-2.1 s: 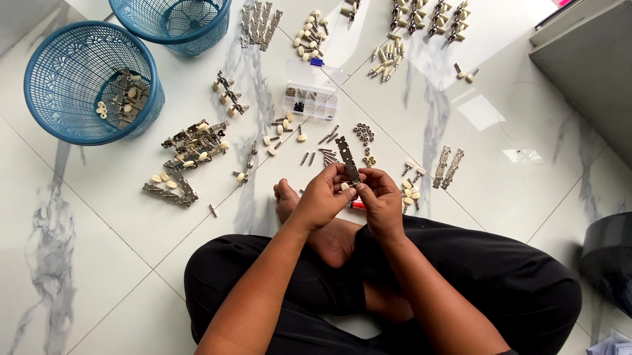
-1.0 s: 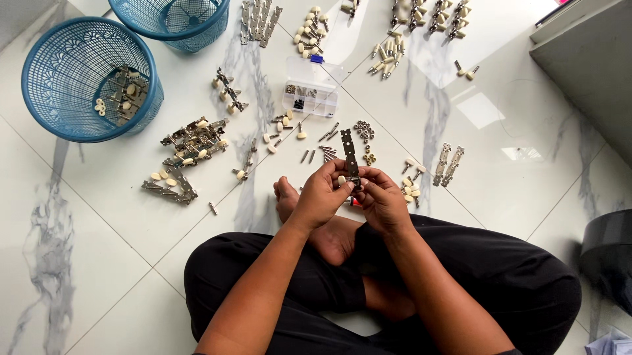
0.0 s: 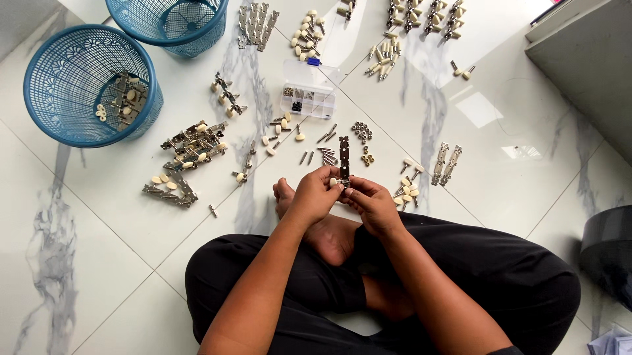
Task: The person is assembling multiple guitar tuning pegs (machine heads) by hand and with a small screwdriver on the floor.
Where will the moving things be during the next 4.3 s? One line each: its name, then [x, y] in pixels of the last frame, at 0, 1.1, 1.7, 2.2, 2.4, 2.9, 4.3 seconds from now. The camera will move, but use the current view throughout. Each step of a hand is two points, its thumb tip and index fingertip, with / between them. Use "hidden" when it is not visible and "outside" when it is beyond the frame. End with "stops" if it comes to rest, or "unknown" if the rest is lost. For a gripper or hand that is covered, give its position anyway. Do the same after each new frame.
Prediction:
metal tuner plate with cream knob: [345, 166] [332, 165] [318, 159] [310, 157] [325, 166] [314, 156] [298, 150]
stars-and-stripes screwdriver: hidden hidden [361, 203] [374, 156] [361, 131] [338, 80] [321, 80]
left hand: [337, 187]/[339, 175] [332, 176]/[335, 176] [316, 168]/[319, 169] [311, 166]/[314, 168] [325, 173]/[327, 176] [316, 166]/[319, 169] [300, 159]/[305, 161]
right hand: [344, 192]/[344, 178] [340, 192]/[343, 177] [362, 206]/[363, 200] [372, 153]/[383, 138] [359, 143]/[370, 111] [343, 95]/[361, 75] [329, 92]/[345, 68]

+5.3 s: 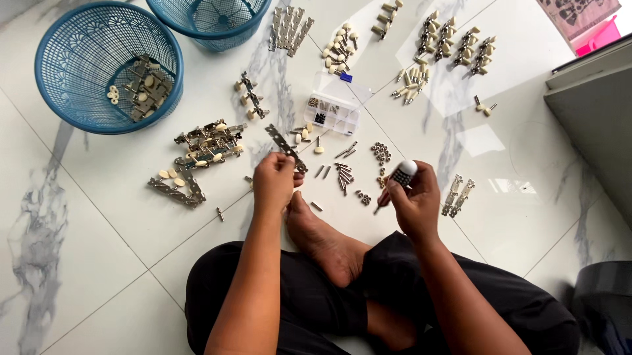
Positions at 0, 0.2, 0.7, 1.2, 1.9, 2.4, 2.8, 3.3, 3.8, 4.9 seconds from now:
metal tuner plate with cream knob: [286, 149] [299, 154] [309, 158] [310, 158] [314, 160] [315, 161] [317, 161] [317, 161] [319, 161] [311, 157]
stars-and-stripes screwdriver: [395, 183] [374, 167] [355, 154] [359, 153] [363, 170] [360, 172] [359, 172] [359, 171] [361, 172] [415, 211]
left hand: [294, 162]/[298, 164] [299, 164]/[302, 165] [310, 167]/[314, 170] [312, 167]/[315, 170] [314, 170]/[317, 172] [315, 171]/[318, 173] [317, 170]/[320, 174] [318, 171]/[321, 174] [319, 171]/[322, 174] [312, 167]/[315, 170]
right hand: [385, 181]/[402, 165] [361, 172]/[382, 156] [348, 159]/[365, 145] [349, 160]/[367, 144] [360, 175]/[382, 156] [356, 178]/[379, 158] [356, 178]/[377, 158] [356, 179]/[378, 159] [356, 178]/[380, 162] [384, 227]/[379, 230]

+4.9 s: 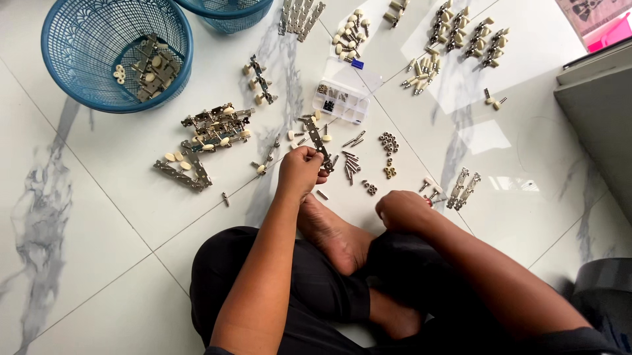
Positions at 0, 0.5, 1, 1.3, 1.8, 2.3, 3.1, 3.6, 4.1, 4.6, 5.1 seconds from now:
metal tuner plate with cream knob: [318, 144] [323, 149] [336, 155] [344, 164] [348, 164] [351, 162] [353, 160] [351, 163] [352, 163] [348, 164] [345, 164]
stars-and-stripes screwdriver: [420, 202] [425, 218] [411, 206] [398, 202] [372, 193] [376, 190] [379, 189] [377, 188] [384, 190] [414, 205] [393, 210]
left hand: [319, 154]/[322, 158] [322, 156]/[326, 159] [335, 165]/[337, 168] [341, 172]/[343, 175] [347, 173]/[348, 175] [349, 170]/[351, 173] [352, 170]/[353, 171] [350, 171]/[351, 174] [350, 172]/[351, 175] [347, 174]/[348, 176] [342, 173]/[343, 176]
right hand: [388, 217]/[383, 220] [391, 225]/[393, 227] [376, 220]/[374, 220] [367, 219]/[367, 219] [355, 191]/[357, 190] [358, 187]/[360, 188] [358, 183]/[363, 187] [357, 186]/[362, 187] [364, 185]/[368, 184] [398, 197]/[402, 196] [387, 220]/[400, 204]

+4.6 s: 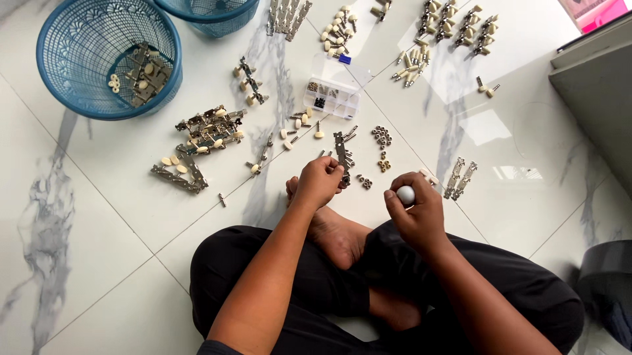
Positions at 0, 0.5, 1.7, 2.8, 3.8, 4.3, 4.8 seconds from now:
metal tuner plate with cream knob: [342, 159] [338, 159] [338, 158] [331, 151] stops
stars-and-stripes screwdriver: [406, 195] [384, 201] [368, 199] [363, 200] [363, 198] stops
left hand: [341, 169]/[342, 171] [335, 168]/[337, 171] [337, 167]/[339, 171] [332, 160]/[334, 164] [329, 161]/[330, 164] [327, 161]/[329, 163] [330, 165]/[330, 168]
right hand: [390, 188]/[393, 187] [379, 211]/[390, 194] [361, 213]/[367, 199] [361, 211]/[374, 207] [359, 211]/[375, 197] [368, 208]/[383, 205] [366, 214]/[385, 203]

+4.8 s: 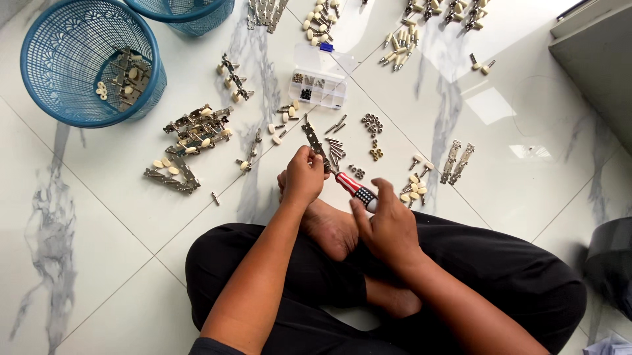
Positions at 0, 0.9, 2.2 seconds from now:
metal tuner plate with cream knob: [316, 148] [344, 168] [343, 174]
left hand: [319, 158]/[319, 161] [340, 174]/[340, 176] [341, 183]/[341, 184]
right hand: [354, 207]/[373, 195] [360, 212]/[359, 192] [356, 208]/[356, 182]

